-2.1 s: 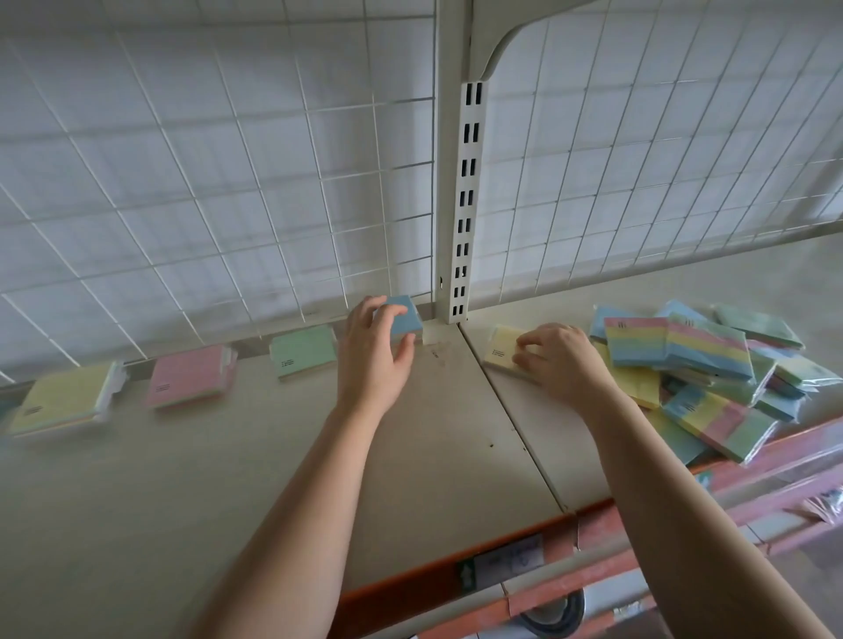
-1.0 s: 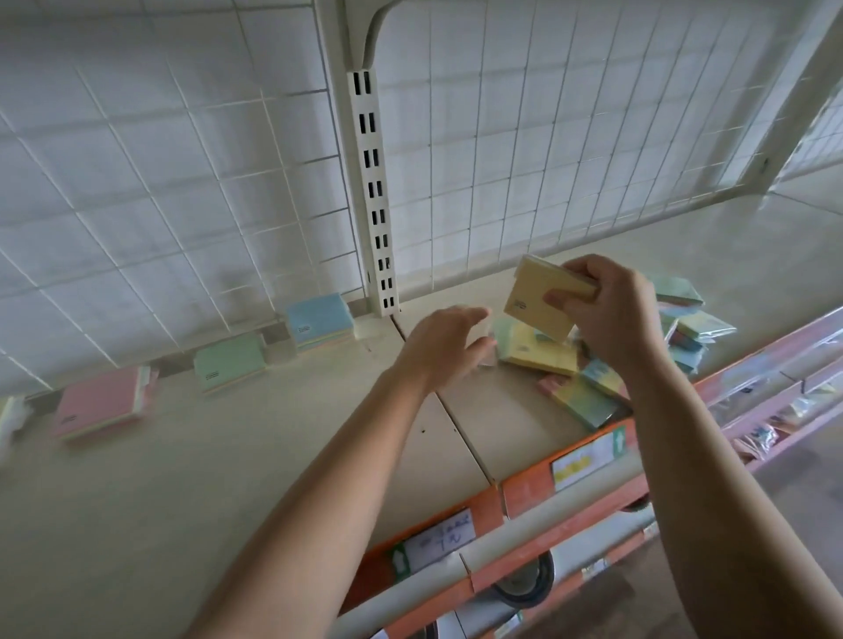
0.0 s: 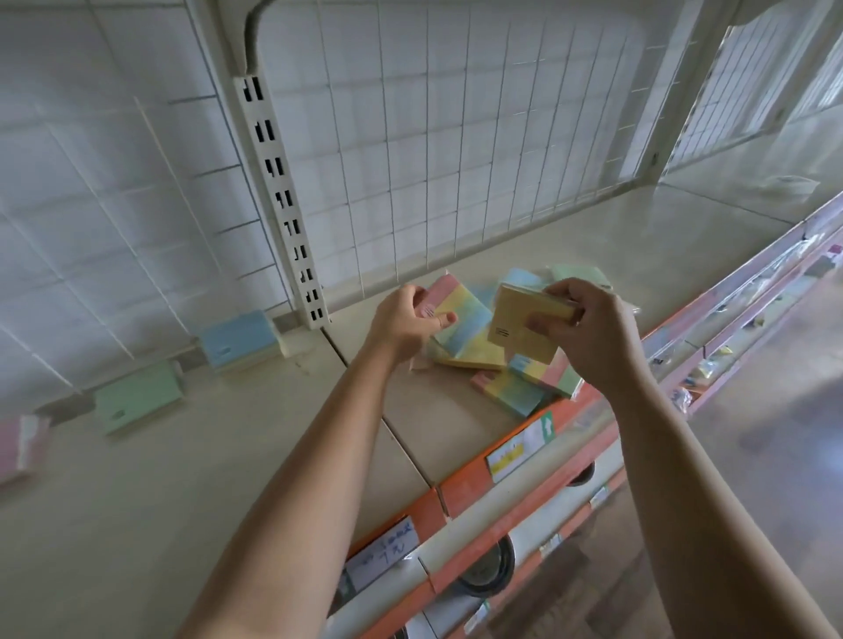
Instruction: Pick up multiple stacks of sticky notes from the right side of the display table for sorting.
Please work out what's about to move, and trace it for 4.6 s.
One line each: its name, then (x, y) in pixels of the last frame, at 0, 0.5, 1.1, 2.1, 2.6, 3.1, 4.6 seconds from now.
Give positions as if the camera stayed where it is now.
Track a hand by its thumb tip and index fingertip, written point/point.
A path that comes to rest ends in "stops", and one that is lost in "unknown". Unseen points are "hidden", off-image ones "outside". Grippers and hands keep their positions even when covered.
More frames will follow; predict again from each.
yellow sticky note pad: (529, 323) (325, 334) (13, 428) outside outside outside outside
rainbow striped sticky note pad: (452, 314) (228, 348) outside outside outside outside outside
left hand: (453, 313)/(428, 294) (215, 352)/(205, 311) outside outside outside outside outside
right hand: (528, 323)/(538, 298) (323, 332)/(323, 309) (29, 424)/(7, 405) outside outside outside outside

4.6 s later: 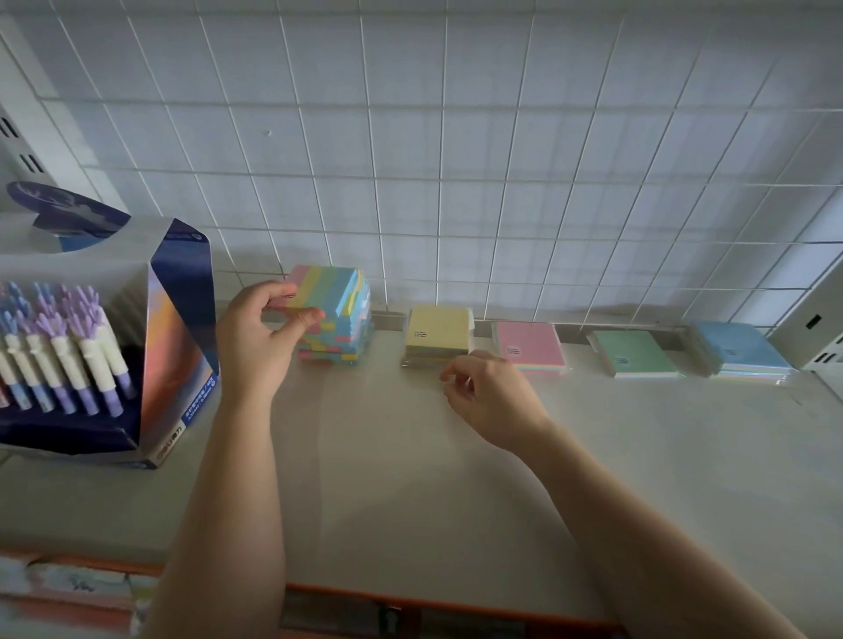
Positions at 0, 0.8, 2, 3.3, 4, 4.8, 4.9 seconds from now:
left hand: (317, 311)/(294, 290) (322, 301)/(297, 284) (336, 307)/(309, 286) (741, 397)/(752, 370) outside outside outside
right hand: (450, 386)/(444, 382) (450, 387)/(445, 390) (450, 389)/(443, 389) outside/(830, 396) outside outside outside

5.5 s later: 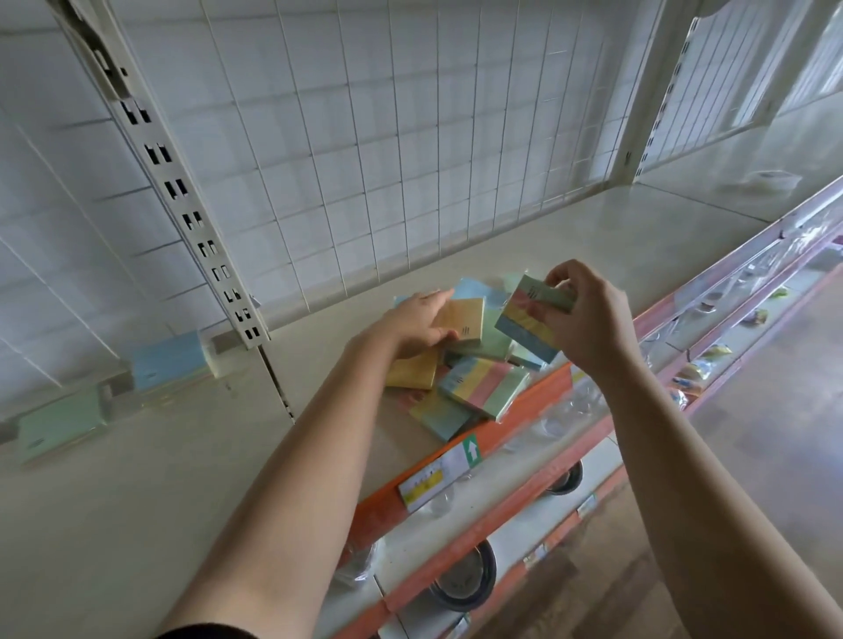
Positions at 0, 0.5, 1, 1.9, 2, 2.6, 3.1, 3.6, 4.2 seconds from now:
green, pink, yellow and blue striped sticky note pad: (535, 316) (481, 311) (248, 356) outside outside outside outside outside outside
yellow sticky note pad: (456, 319) (420, 338) (197, 388) outside outside outside outside outside outside
left hand: (455, 333)/(449, 286) (431, 360)/(416, 307) (198, 401)/(166, 362) outside outside outside outside outside outside
right hand: (523, 303)/(545, 288) (476, 298)/(499, 281) (294, 338)/(304, 300) outside outside outside outside outside outside

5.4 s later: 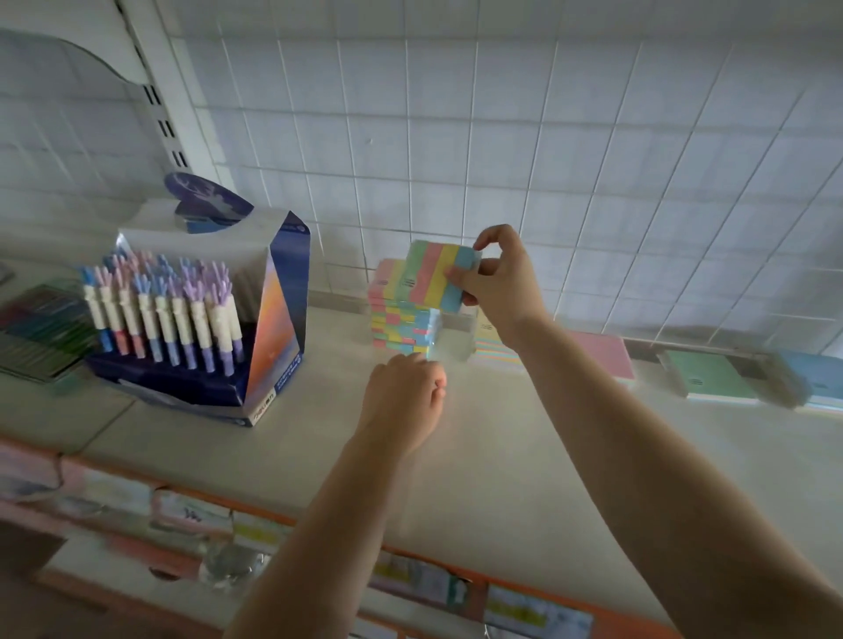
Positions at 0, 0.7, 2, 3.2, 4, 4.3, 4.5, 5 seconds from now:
green, pink, yellow and blue striped sticky note pad: (436, 275) (404, 275) (397, 278) stops
left hand: (437, 385)/(440, 386) (435, 382)/(441, 383) (520, 365)/(523, 353) outside outside outside outside outside
right hand: (452, 274)/(479, 259) (416, 271)/(412, 277) (550, 334)/(540, 318) outside outside outside outside outside

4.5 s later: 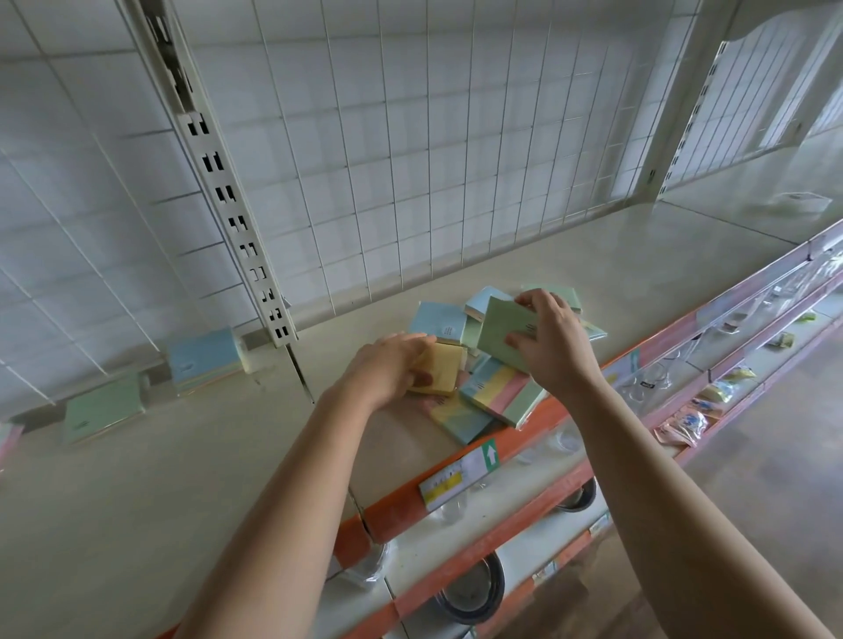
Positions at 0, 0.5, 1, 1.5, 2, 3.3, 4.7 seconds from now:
yellow sticky note pad with wrapper seam: (436, 368) (414, 366) (303, 367) (103, 434) outside outside outside
green sticky note pad: (510, 333) (486, 331) (372, 338) (182, 387) outside outside outside
left hand: (412, 371)/(435, 334) (414, 374)/(408, 347) (292, 357)/(289, 353) (70, 431)/(59, 443) outside outside outside
right hand: (512, 338)/(519, 302) (488, 336)/(492, 305) (390, 330)/(396, 321) (223, 382)/(226, 369) (57, 465)/(40, 440) outside outside

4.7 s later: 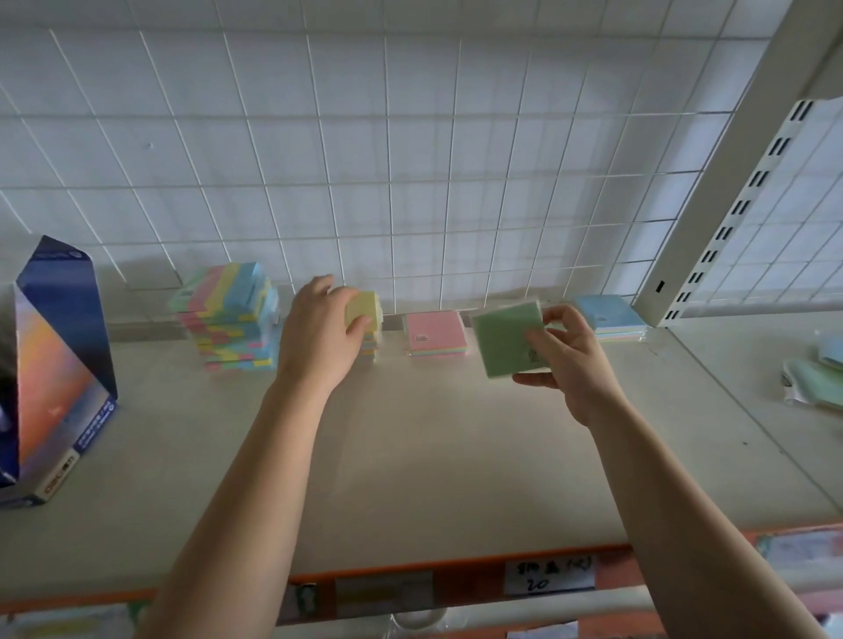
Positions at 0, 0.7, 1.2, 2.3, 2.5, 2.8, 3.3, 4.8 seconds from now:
green sticky note pad: (511, 339) (578, 335) (547, 316) (523, 325) stops
left hand: (362, 316)/(350, 293) (490, 342)/(487, 327) (483, 365)/(479, 354) (469, 361)/(472, 351) (470, 360)/(472, 351) (478, 363)/(478, 352) (567, 338)/(556, 348) outside/(829, 369)
right hand: (529, 334)/(534, 327) (597, 319)/(607, 313) (564, 320)/(578, 316) (549, 346)/(546, 331) (549, 345)/(544, 332) (553, 340)/(552, 317) (634, 340)/(627, 331) outside

